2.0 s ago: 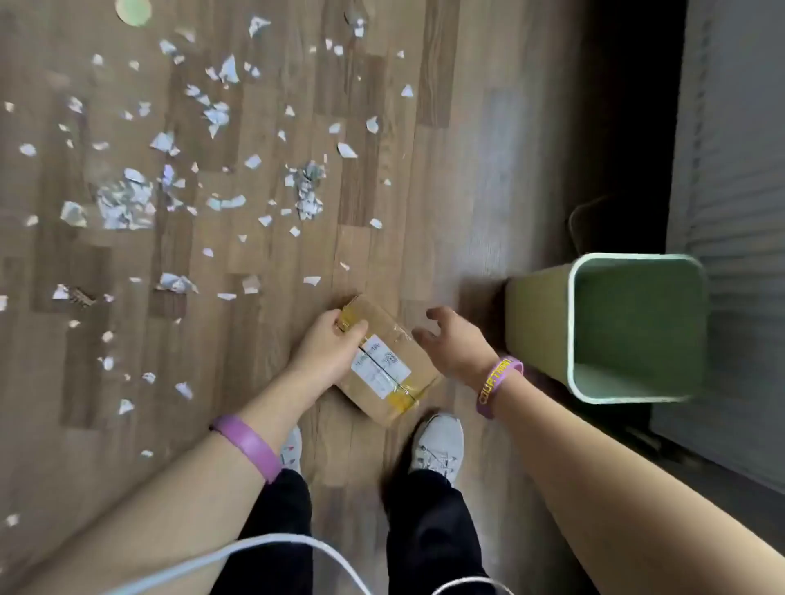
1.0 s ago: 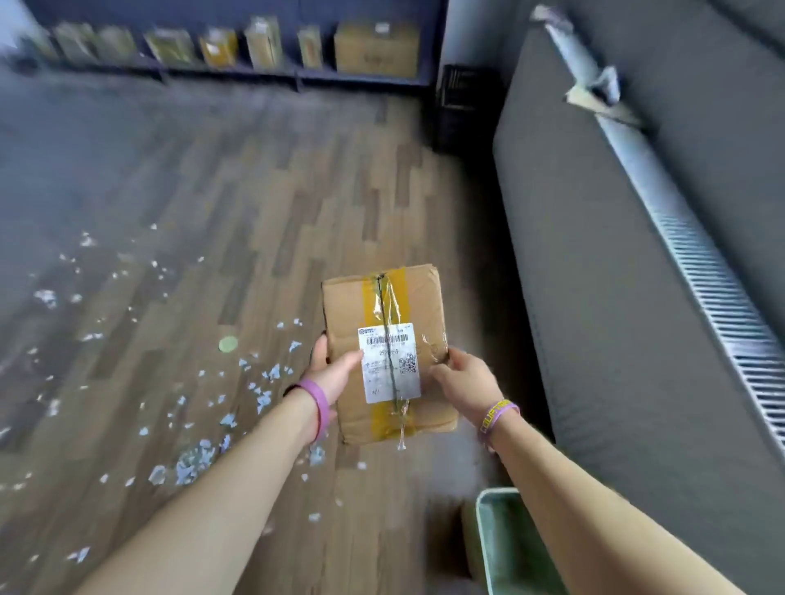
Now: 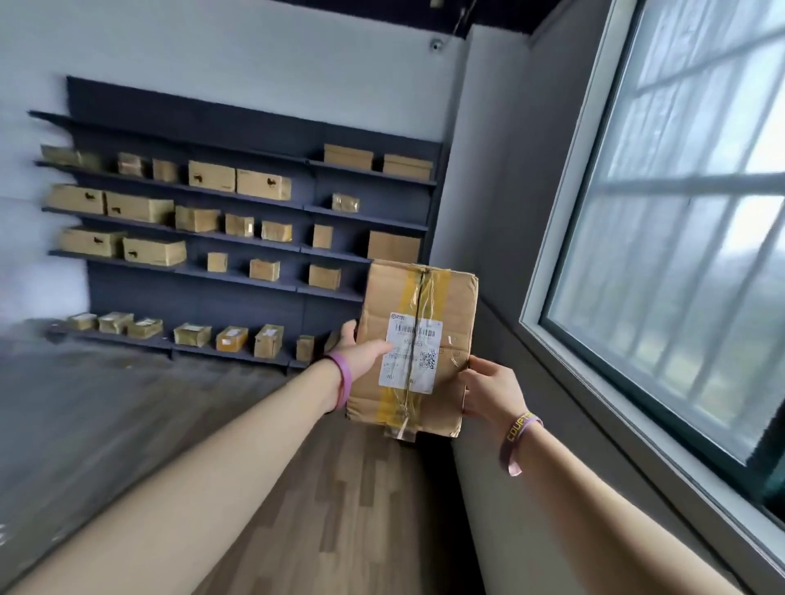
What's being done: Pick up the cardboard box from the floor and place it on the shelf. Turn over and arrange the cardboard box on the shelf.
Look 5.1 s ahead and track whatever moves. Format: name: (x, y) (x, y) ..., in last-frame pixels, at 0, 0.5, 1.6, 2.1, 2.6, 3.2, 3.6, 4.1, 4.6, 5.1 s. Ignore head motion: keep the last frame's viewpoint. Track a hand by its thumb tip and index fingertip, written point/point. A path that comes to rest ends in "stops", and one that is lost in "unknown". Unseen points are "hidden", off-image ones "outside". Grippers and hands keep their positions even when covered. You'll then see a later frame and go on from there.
cardboard box with yellow tape: (412, 348) (411, 283) (404, 241) (404, 241) (395, 226) (398, 213) (399, 213) (403, 222) (412, 222) (412, 222)
left hand: (391, 340)/(358, 317) (393, 272)/(372, 251) (393, 233)/(382, 220) (392, 230)/(385, 219) (391, 222)/(384, 211) (389, 210)/(385, 202) (388, 206)/(382, 199) (394, 205)/(395, 204) (370, 193)/(370, 193) (338, 193)/(337, 191)
right hand: (466, 383)/(452, 382) (451, 293)/(439, 289) (424, 242)/(415, 239) (417, 236)/(410, 232) (413, 225)/(408, 220) (408, 216)/(403, 212) (402, 208)/(405, 204) (407, 207)/(407, 209) (380, 195)/(381, 192) (354, 197)/(359, 197)

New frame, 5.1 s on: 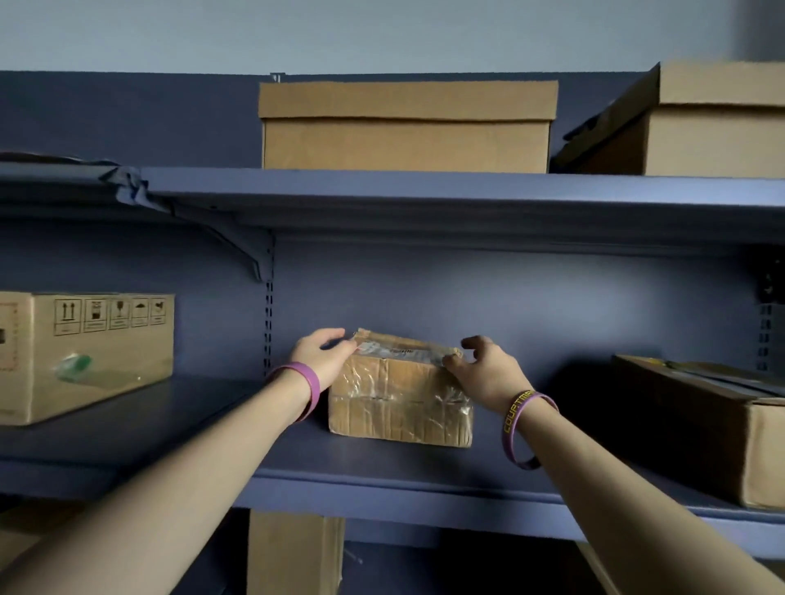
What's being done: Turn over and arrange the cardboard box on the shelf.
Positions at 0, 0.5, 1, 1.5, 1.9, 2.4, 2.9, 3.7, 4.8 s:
small box wrapped in clear tape: (400, 390) (396, 379) (401, 357) (405, 388) (417, 384) stops
PICO cardboard box: (83, 353) (83, 353) (83, 353) (83, 353) (83, 353) (83, 353) (83, 353) (77, 371) outside
left hand: (354, 339)/(348, 329) (350, 352)/(349, 366) (344, 387)/(348, 359) (339, 347)/(344, 362) (302, 313)/(311, 315) (21, 270)/(45, 264) outside outside outside
right hand: (445, 351)/(462, 342) (444, 361)/(453, 370) (450, 394)/(463, 353) (465, 369)/(460, 377) (418, 329)/(422, 307) (150, 313)/(168, 295) outside/(56, 280) outside unknown

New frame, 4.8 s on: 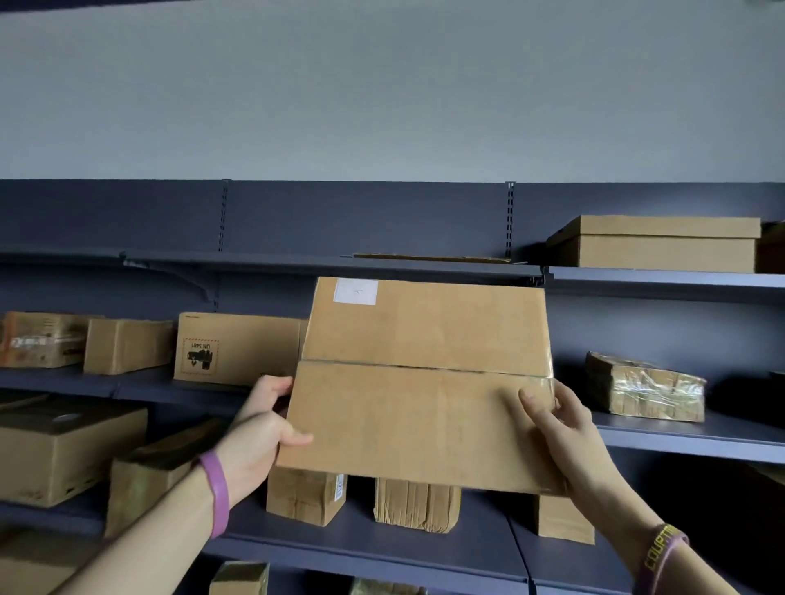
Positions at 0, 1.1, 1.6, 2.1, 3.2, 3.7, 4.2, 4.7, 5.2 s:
PICO cardboard box: (420, 383) (403, 369) (401, 392) (390, 365) (405, 370) (408, 356) (421, 379) (425, 372) (442, 372)
left hand: (303, 445)/(303, 383) (280, 403)/(281, 379) (277, 454)/(281, 388) (284, 427)/(294, 383) (302, 394)/(292, 369) (353, 402)/(314, 384) (359, 405)/(343, 405) (370, 392)/(357, 392) (357, 378)/(345, 367)
right hand: (516, 387)/(519, 375) (495, 433)/(503, 381) (488, 491)/(510, 405) (448, 432)/(502, 342) (492, 390)/(520, 358) (449, 410)/(475, 350) (457, 413)/(463, 379) (453, 398)/(463, 398) (435, 386)/(447, 365)

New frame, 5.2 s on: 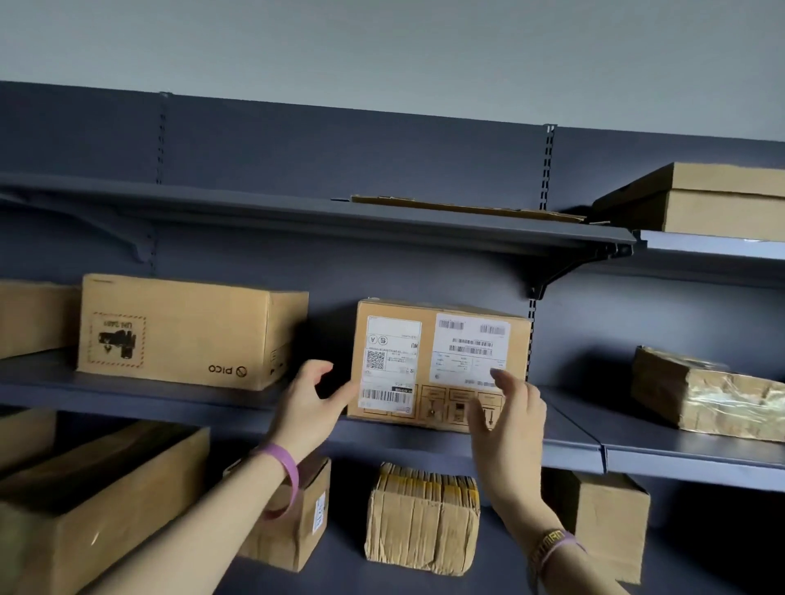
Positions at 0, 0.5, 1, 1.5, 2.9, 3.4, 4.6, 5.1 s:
PICO cardboard box with red sticker: (190, 332) (190, 332) (192, 334) (167, 335) (23, 294) outside (94, 331) (109, 372)
left hand: (354, 383)/(334, 364) (167, 330)/(153, 312) (111, 319)/(115, 314) (71, 307)/(94, 305) outside outside outside outside
right hand: (474, 400)/(492, 370) (252, 352)/(279, 328) (244, 327)/(268, 322) (220, 327)/(245, 320) (154, 428)/(156, 365) outside/(48, 353) (118, 390)/(173, 340) (217, 394)/(232, 379)

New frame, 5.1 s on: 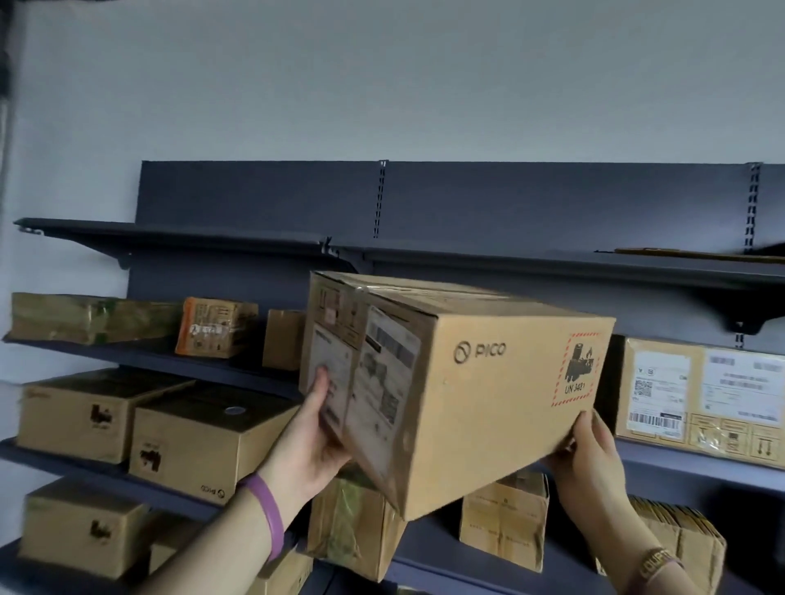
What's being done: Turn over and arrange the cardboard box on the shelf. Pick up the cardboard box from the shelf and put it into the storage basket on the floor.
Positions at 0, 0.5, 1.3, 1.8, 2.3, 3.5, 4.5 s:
PICO cardboard box with red sticker: (451, 386) (422, 373) (460, 364) (462, 363) (219, 311) stops
small narrow plain cardboard box: (285, 339) (285, 339) (285, 339) (285, 339) (285, 339) (293, 319) (288, 337)
left hand: (329, 368)/(360, 368) (382, 382)/(380, 372) (407, 391)/(399, 393) (409, 389)/(394, 390) (332, 358)/(325, 348) (273, 355)/(272, 337) (276, 343)/(277, 330)
right hand: (578, 409)/(564, 398) (479, 417)/(500, 375) (506, 400)/(513, 396) (504, 396)/(533, 387) (381, 381)/(385, 368) (285, 355)/(289, 342) (290, 345)/(302, 328)

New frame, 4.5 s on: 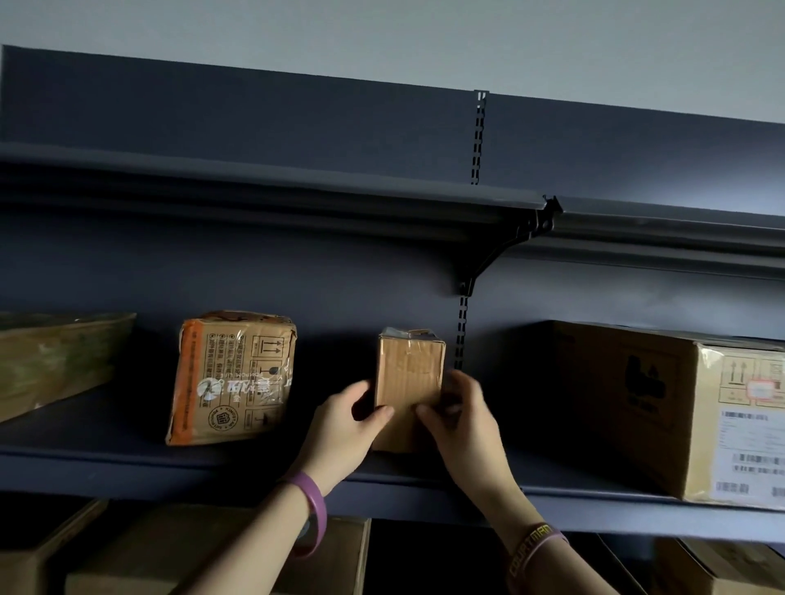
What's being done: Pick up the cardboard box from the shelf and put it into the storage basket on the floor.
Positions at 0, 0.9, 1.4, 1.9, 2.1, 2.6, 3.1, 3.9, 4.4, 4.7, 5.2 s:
orange printed cardboard box: (233, 378) (237, 377) (221, 338) (212, 330) (207, 328) (174, 314) (185, 340) (196, 345) (567, 426) hidden hidden
left hand: (389, 402)/(370, 373) (182, 374)/(195, 355) (133, 389)/(147, 373) (120, 372)/(147, 365) (109, 363)/(121, 343) (68, 356)/(140, 352) (89, 342)/(161, 346) (86, 349)/(168, 342) (404, 463)/(500, 417) unknown
right hand: (423, 405)/(438, 370) (240, 398)/(265, 368) (215, 423)/(231, 392) (175, 414)/(164, 371) (177, 420)/(154, 382) (184, 370)/(251, 335) (128, 403)/(209, 347) (203, 385)/(212, 370) (766, 589)/(704, 431) unknown

